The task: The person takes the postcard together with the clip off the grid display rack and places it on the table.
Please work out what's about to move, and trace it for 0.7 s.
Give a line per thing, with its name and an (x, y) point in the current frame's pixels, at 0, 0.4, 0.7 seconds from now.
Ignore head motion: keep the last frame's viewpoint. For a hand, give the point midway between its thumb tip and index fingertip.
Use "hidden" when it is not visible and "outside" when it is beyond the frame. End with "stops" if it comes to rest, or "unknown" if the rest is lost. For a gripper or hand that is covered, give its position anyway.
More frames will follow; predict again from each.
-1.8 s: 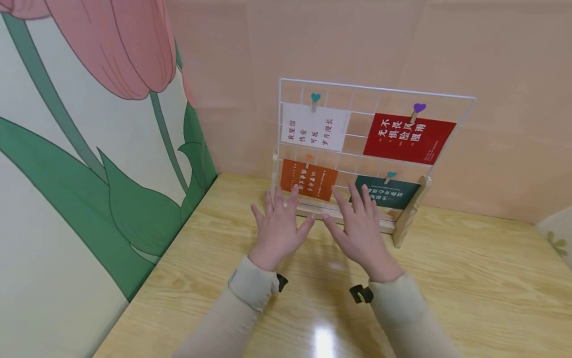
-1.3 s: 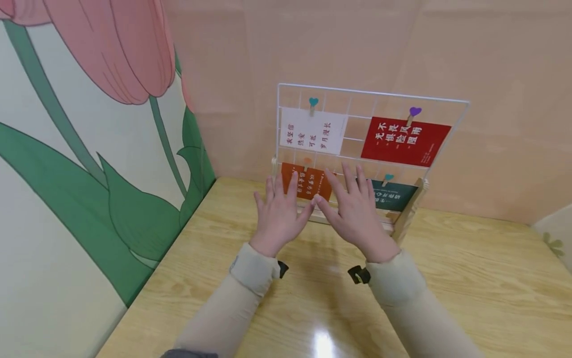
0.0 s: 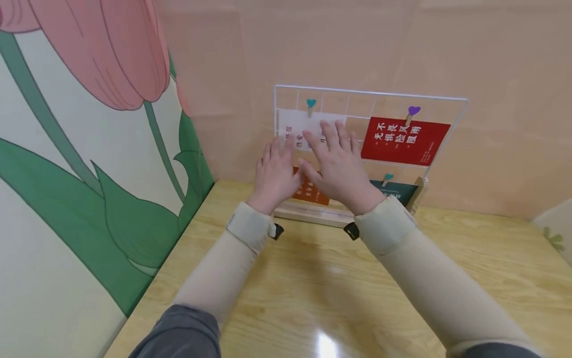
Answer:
right hand: (315, 147) (322, 124) (322, 117)

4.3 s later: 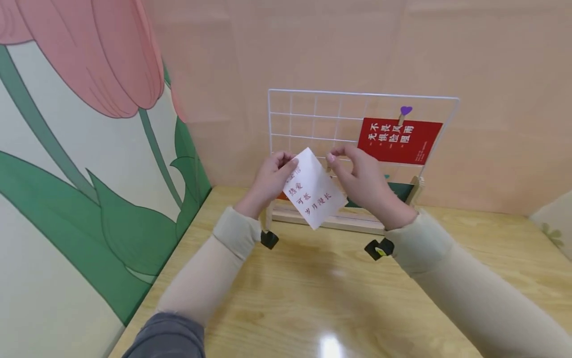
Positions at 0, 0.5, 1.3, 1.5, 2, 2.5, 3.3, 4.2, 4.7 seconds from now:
white postcard: (314, 189) (313, 224) (311, 264) (311, 272) (309, 288) (308, 295) (308, 303) stops
teal heart clip: (330, 167) (342, 198) (348, 246) (349, 254) (349, 274) (349, 292) (350, 300) (358, 306) (358, 306)
left hand: (309, 163) (321, 195) (325, 238) (325, 245) (322, 261) (319, 269) (322, 269) (355, 200) (367, 183)
right hand: (338, 158) (349, 191) (353, 241) (354, 251) (359, 288) (358, 296) (357, 288) (377, 199) (398, 164)

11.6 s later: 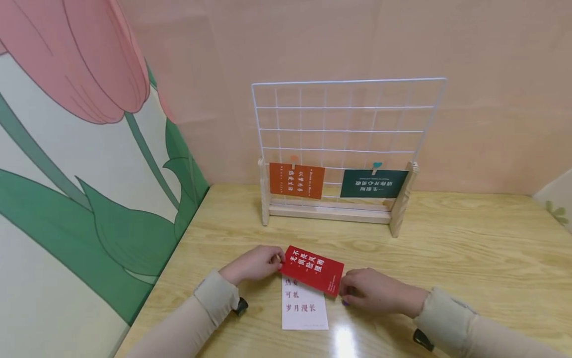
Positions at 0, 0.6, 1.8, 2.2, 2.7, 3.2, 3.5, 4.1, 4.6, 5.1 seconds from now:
left hand: (294, 266) (295, 263) (297, 202) (300, 197) (303, 193) (300, 189) (300, 187) (295, 180) (291, 179) (289, 178)
right hand: (353, 302) (348, 288) (308, 192) (302, 178) (305, 174) (304, 174) (304, 171) (302, 165) (304, 161) (305, 161)

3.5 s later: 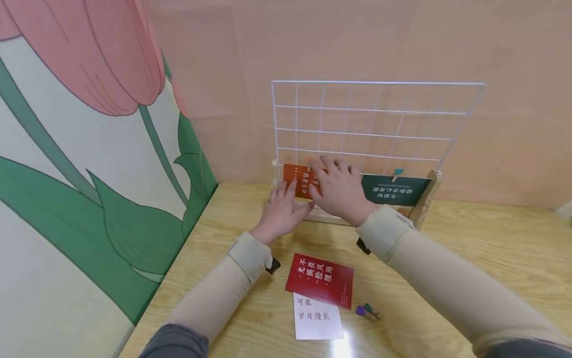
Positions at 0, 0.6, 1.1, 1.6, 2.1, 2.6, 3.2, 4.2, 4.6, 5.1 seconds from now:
orange postcard: (304, 181) (304, 181) (304, 181) (309, 186) (311, 187) (310, 192) (301, 211) (304, 270) (308, 274) (309, 279)
orange heart clip: (310, 163) (310, 163) (311, 163) (312, 164) (313, 166) (316, 166) (336, 209) hidden hidden hidden
left hand: (315, 190) (309, 182) (306, 181) (303, 180) (302, 181) (301, 186) (297, 192) (314, 237) (321, 240) (320, 247)
right hand: (321, 174) (319, 167) (321, 163) (321, 163) (323, 164) (328, 163) (348, 209) (365, 288) (370, 300) (371, 307)

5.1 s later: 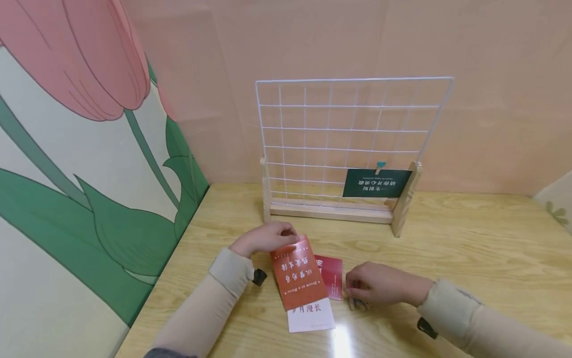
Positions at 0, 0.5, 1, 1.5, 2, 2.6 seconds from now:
orange postcard: (299, 272) (303, 284) stops
left hand: (309, 241) (310, 238) (320, 209) unknown
right hand: (359, 296) (355, 289) (353, 240) (364, 207) (379, 187) (385, 174)

